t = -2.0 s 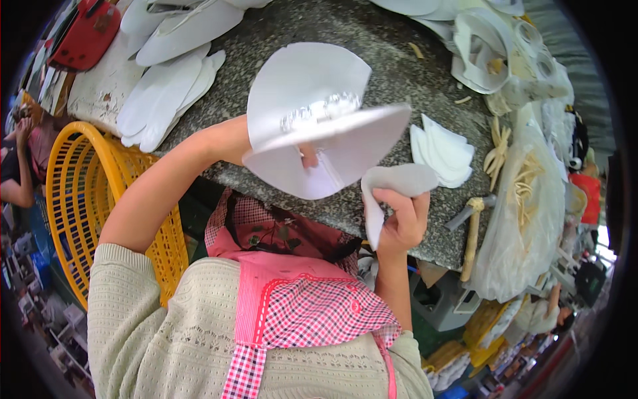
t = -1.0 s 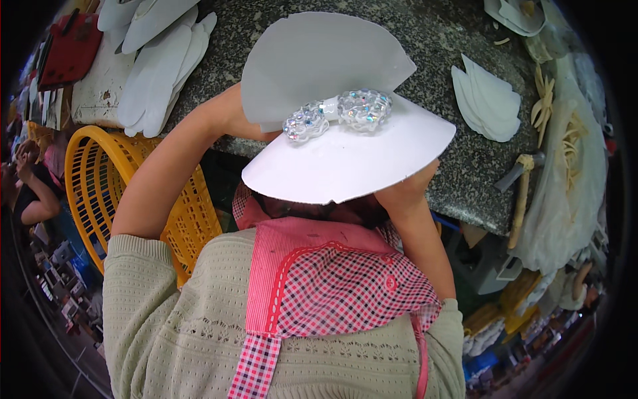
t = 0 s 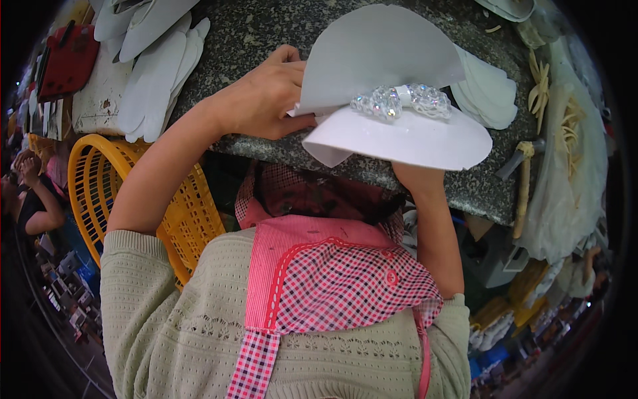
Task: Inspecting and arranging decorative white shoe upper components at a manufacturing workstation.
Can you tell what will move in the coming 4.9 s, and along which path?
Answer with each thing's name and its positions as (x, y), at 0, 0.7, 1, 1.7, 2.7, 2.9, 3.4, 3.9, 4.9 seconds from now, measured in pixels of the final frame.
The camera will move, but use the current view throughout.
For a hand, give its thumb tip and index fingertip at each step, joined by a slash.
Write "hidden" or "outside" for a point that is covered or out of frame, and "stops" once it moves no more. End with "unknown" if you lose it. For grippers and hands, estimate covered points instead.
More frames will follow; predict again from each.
white shoe upper with rhinestone bow: (391, 100) (392, 80) (391, 81) (373, 71) (430, 75) (417, 82) (384, 57) (336, 59) (383, 66)
white fabric reinforcement piece: hidden hidden (372, 120) (364, 117) hidden hidden (373, 97) (338, 99) (373, 101)
left hand: (309, 121)/(333, 104) (318, 124)/(350, 103) (315, 127)/(346, 109) (313, 129)/(336, 111) (346, 102)/(373, 93) (332, 91)/(361, 81) (324, 140)/(336, 127) (303, 143)/(314, 128) (346, 149)/(343, 137)
right hand: (376, 128)/(378, 106) (377, 113)/(376, 95) (384, 98)/(396, 84) (386, 92)/(398, 83) (402, 128)/(417, 98) (383, 143)/(392, 94) (370, 122)/(385, 70) (361, 92)/(371, 86) (381, 110)/(390, 100)

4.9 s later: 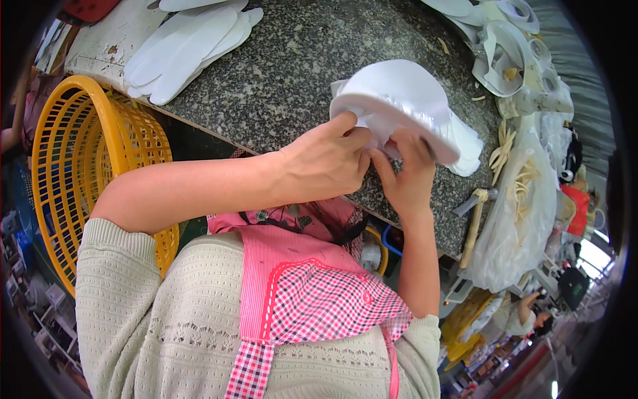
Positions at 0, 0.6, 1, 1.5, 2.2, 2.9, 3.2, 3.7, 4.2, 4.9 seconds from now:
white shoe upper with rhinestone bow: (394, 108) (370, 120) (347, 108) (347, 104) (386, 112) (404, 88) (417, 90) (417, 103) (375, 174) (377, 125)
white fabric reinforcement piece: (377, 133) (359, 137) (347, 140) (356, 134) (366, 126) hidden hidden hidden hidden hidden
left hand: (343, 166)/(343, 156) (327, 161)/(342, 145) (318, 158)/(338, 141) (320, 162)/(345, 141) (333, 151)/(331, 144) (326, 107)/(327, 67) (408, 143)/(394, 84) (412, 162)/(423, 107) (328, 121)/(353, 103) (323, 120)/(341, 107)
right hand: (380, 141)/(390, 135) (366, 152)/(364, 136) (368, 160)/(362, 142) (363, 167)/(359, 143) (375, 180)/(365, 150) (393, 141)/(396, 117) (427, 140)/(428, 100) (438, 153)/(424, 98) (392, 166)/(396, 152) (353, 161)/(351, 146)

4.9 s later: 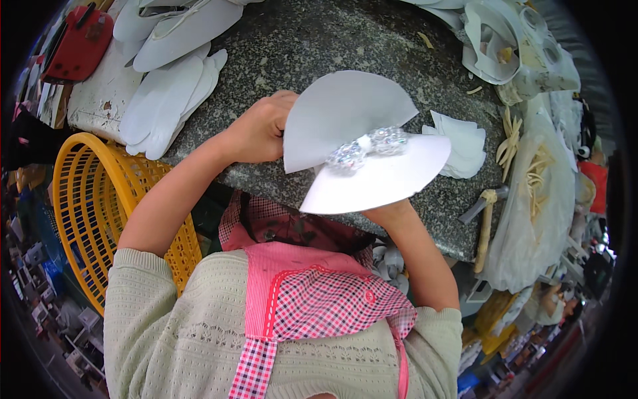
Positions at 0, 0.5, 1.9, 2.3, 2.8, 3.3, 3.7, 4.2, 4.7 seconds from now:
white shoe upper with rhinestone bow: (359, 145) (331, 142) (360, 127) (358, 122) (380, 95) (375, 97) (355, 87) (319, 107) (316, 104)
hammer with wooden handle: (485, 223) (485, 223) (427, 207) (430, 197) (487, 229) (486, 221) stops
small beige rubber strip: hidden hidden hidden hidden hidden (487, 158) (499, 173) (339, 126) (331, 121)
left hand: (302, 151)/(316, 136) (296, 168)/(325, 145) (303, 158)/(322, 156) (319, 158)/(337, 150) (349, 149)/(367, 142) (336, 139)/(348, 127) (317, 130)/(330, 120) (297, 139)/(314, 111) (293, 148)/(307, 123)
right hand: (342, 183)/(337, 170) (333, 170)/(321, 150) (397, 208)/(405, 201) (390, 188)/(400, 170) (481, 224)/(493, 218) (495, 147)/(501, 146) (515, 165)/(519, 161) (363, 126)/(365, 118) (355, 114)/(352, 109)

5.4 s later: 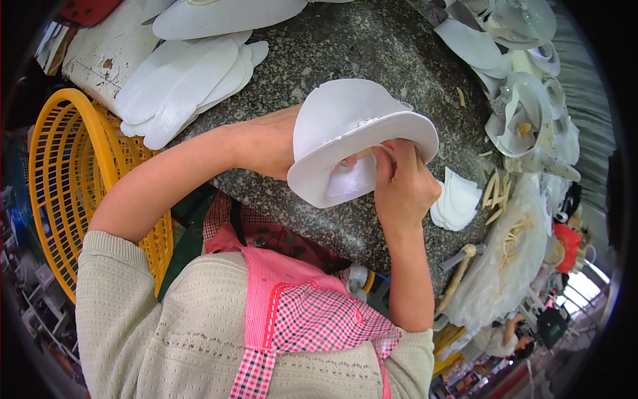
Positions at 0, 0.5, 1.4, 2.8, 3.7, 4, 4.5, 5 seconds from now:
white shoe upper with rhinestone bow: (357, 140) (370, 129) (397, 119) (399, 112) (404, 113) (402, 112) (397, 101) (422, 198)
small beige rubber strip: (367, 152) (382, 145) (381, 139) (381, 135) (385, 134) hidden hidden hidden
left hand: (317, 185)/(349, 163) (327, 180)/(345, 163) (353, 164)/(379, 138) (364, 159)/(383, 134) (368, 159)/(387, 133) (370, 156)/(385, 134) (358, 162)/(372, 129) (433, 191)/(439, 147)
right hand: (381, 151)/(389, 137) (380, 146)/(390, 135) (384, 145)/(399, 134) (396, 141)/(399, 124) (396, 152)/(399, 140) (392, 151)/(397, 136) (366, 169)/(381, 149) (461, 232)/(437, 161)

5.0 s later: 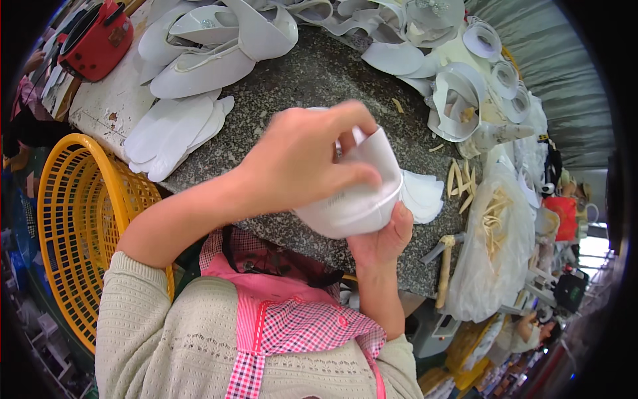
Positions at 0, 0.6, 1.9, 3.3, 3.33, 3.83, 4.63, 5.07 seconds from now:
white shoe upper with rhinestone bow: (359, 185) (378, 177) (374, 191) (354, 192) (354, 194) (344, 207) (355, 184) (363, 199)
left hand: (364, 175)/(359, 140) (352, 220)/(347, 199) (332, 211)/(336, 199) (333, 222)/(328, 214) (327, 225)/(324, 216) (314, 231)/(321, 216) (331, 237)/(337, 208) (320, 216)/(341, 208)
right hand: (401, 203)/(371, 156) (381, 219)/(393, 175) (352, 210)/(382, 182) (350, 215)/(375, 190) (352, 218)/(376, 191) (379, 219)/(372, 189) (378, 220)/(386, 189) (388, 223)/(364, 194)

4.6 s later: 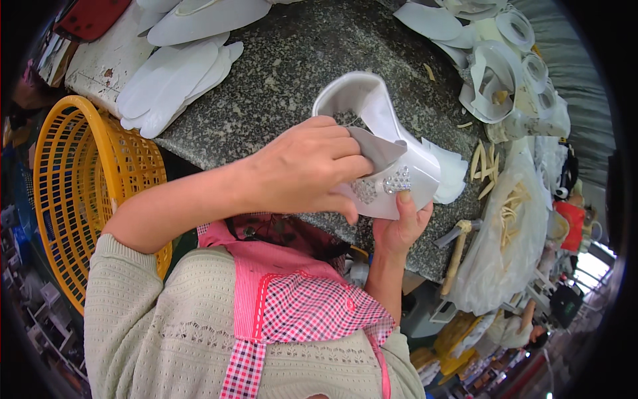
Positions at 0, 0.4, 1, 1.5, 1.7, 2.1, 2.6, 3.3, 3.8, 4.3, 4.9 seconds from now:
white shoe upper with rhinestone bow: (379, 150) (387, 168) (381, 184) (374, 182) (377, 179) (381, 174) (380, 177) (385, 177) (375, 197) (356, 241) (433, 164)
left hand: (346, 208)/(357, 174) (336, 182)/(362, 175) (358, 212)/(373, 187) (344, 202)/(345, 192) (374, 185)/(379, 163) (412, 157)/(392, 157) (403, 168)/(400, 157) (383, 189)/(380, 175) (384, 201)/(383, 193) (373, 258)/(345, 240) (371, 151)/(412, 148)
right hand: (401, 194)/(412, 160) (412, 199)/(386, 161) (400, 188)/(404, 171) (422, 194)/(414, 161) (420, 193)/(416, 161) (408, 200)/(410, 161) (403, 203)/(402, 164) (411, 197)/(412, 175) (398, 225)/(398, 216) (386, 258)/(392, 246) (393, 180)/(412, 151)

